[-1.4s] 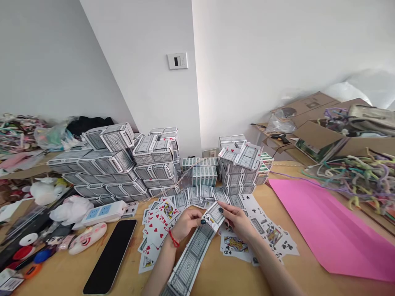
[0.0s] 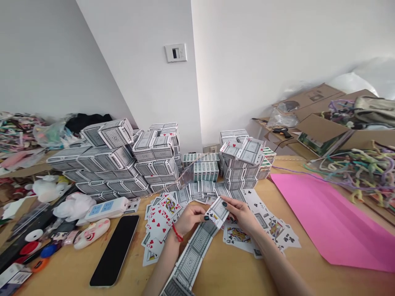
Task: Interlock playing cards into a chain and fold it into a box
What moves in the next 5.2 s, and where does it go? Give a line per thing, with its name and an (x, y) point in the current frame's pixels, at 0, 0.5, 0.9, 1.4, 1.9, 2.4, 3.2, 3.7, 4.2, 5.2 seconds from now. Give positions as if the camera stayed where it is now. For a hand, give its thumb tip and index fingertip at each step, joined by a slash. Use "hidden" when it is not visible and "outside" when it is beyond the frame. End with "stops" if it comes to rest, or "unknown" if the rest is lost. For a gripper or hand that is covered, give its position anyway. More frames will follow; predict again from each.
chain of interlocked playing cards: (193, 253) (194, 252) (191, 253) (191, 252) (190, 251) (190, 250) (193, 250) (199, 248) (197, 243) (198, 242)
left hand: (210, 217)/(207, 221) (210, 216)/(208, 221) (210, 215)/(208, 220) (210, 213)/(208, 217) (210, 212)/(209, 216) (210, 211)/(208, 214) (209, 207)/(208, 211) (203, 209)/(208, 202) (197, 201)/(204, 203) (197, 201)/(201, 206)
right hand: (226, 204)/(219, 198) (226, 204)/(218, 198) (226, 205)/(219, 197) (225, 205)/(218, 199) (225, 206)/(218, 199) (223, 206)/(215, 200) (217, 214)/(217, 194) (225, 204)/(224, 200) (220, 207)/(215, 205) (248, 246)/(236, 216)

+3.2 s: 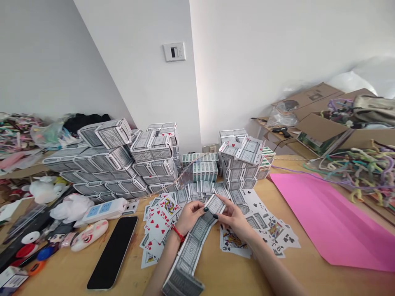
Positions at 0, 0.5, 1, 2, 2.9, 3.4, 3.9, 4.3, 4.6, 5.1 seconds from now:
chain of interlocked playing cards: (191, 251) (198, 250) (196, 244) (197, 243) (194, 242) (179, 248) (181, 247) (183, 247) (183, 248) (190, 248)
queen of clubs playing card: (233, 240) (233, 240) (233, 240) (235, 236) (232, 206) (225, 206) (224, 212) (223, 216) (223, 217) (219, 220)
left hand: (208, 208)/(206, 211) (202, 210)/(207, 202) (196, 201)/(202, 204) (196, 201)/(200, 206) (193, 205)/(197, 205) (189, 205)/(192, 204) (188, 205)/(191, 203) (191, 204)/(193, 203) (192, 204)/(193, 203) (194, 203)/(196, 202)
right hand: (216, 214)/(216, 194) (224, 205)/(223, 200) (219, 207)/(214, 206) (247, 246)/(235, 216) (238, 205)/(239, 210) (232, 202)/(227, 204) (228, 208)/(224, 213) (228, 208)/(226, 219) (228, 210)/(228, 221) (228, 213)/(225, 223)

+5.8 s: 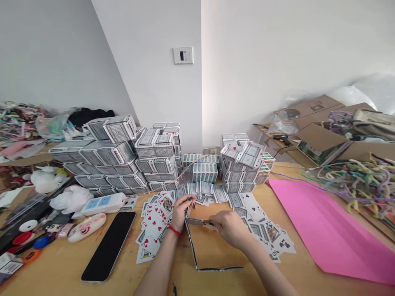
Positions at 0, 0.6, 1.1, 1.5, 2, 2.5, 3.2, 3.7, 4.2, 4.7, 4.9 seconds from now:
queen of clubs playing card: (209, 223) (204, 229) (203, 228) (209, 221) (204, 230) (206, 226) (204, 229) (204, 228) (203, 228) (204, 226) (211, 220)
right hand: (217, 221)/(215, 230) (211, 229)/(209, 239) (208, 230)/(200, 226) (215, 221)/(218, 232) (212, 231)/(213, 244) (212, 226)/(213, 240) (211, 232)/(209, 245) (212, 231)/(209, 243) (209, 233)/(208, 247) (211, 231)/(212, 244) (214, 222)/(222, 232)

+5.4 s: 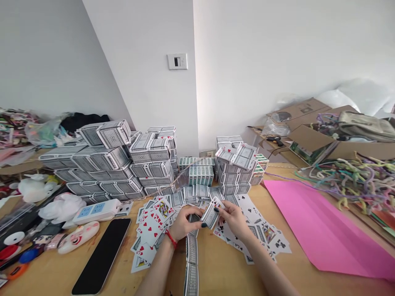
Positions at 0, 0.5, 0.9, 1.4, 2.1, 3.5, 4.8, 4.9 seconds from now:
queen of clubs playing card: (214, 207) (215, 207) (213, 207) (214, 209) (212, 214) (211, 211) (211, 215) (210, 215)
left hand: (206, 224)/(204, 220) (205, 217)/(204, 221) (205, 216)/(205, 215) (201, 216)/(205, 216) (200, 215)/(203, 220) (202, 214)/(204, 216) stops
right hand: (217, 208)/(215, 209) (220, 206)/(219, 213) (220, 207)/(215, 210) (223, 206)/(217, 211) (221, 218)/(222, 222) (222, 209)/(219, 209) (217, 210)/(206, 209) (217, 210)/(205, 210)

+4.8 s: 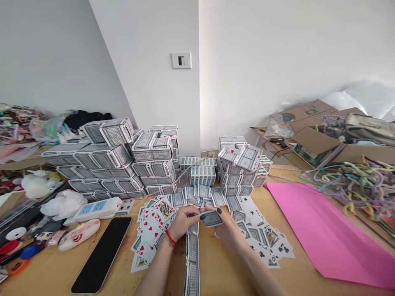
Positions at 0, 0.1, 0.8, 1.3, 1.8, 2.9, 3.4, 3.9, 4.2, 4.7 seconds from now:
folded gray-backed playing card: (233, 203) (233, 203) (233, 203) (233, 203) (233, 203) (233, 203) (226, 198) (222, 202) (222, 204) (222, 206)
left hand: (205, 215)/(203, 222) (205, 216)/(203, 223) (207, 217)/(207, 221) (205, 215)/(206, 219) (203, 213)/(204, 215) (190, 213)/(200, 214) (184, 217)/(195, 214) (197, 224)/(200, 215) (195, 220)/(196, 225) (196, 217)/(206, 202)
right hand: (220, 211)/(209, 210) (219, 212)/(207, 211) (216, 211)/(208, 209) (219, 211)/(208, 208) (216, 216)/(217, 200) (225, 211)/(217, 196) (230, 201)/(231, 207) (226, 204)/(227, 205) (226, 206)/(227, 207) (226, 207)/(227, 206)

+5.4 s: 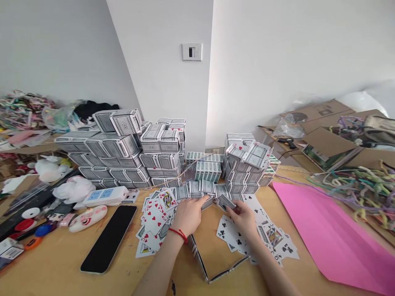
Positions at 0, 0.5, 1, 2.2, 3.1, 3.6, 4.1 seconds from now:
folded gray-backed playing card: (226, 204) (226, 207) (225, 208) (221, 206) (215, 210) (220, 217) (221, 219)
left hand: (199, 208)/(209, 197) (199, 206)/(209, 197) (199, 206)/(209, 197) (199, 207)/(208, 199) (201, 207)/(206, 204) (203, 211)/(211, 208) (200, 211)/(210, 208)
right hand: (227, 205)/(230, 208) (230, 210)/(238, 221) (230, 211)/(235, 219) (226, 211)/(224, 215) (220, 215)/(216, 215) (219, 219)/(213, 210) (219, 220)/(217, 222)

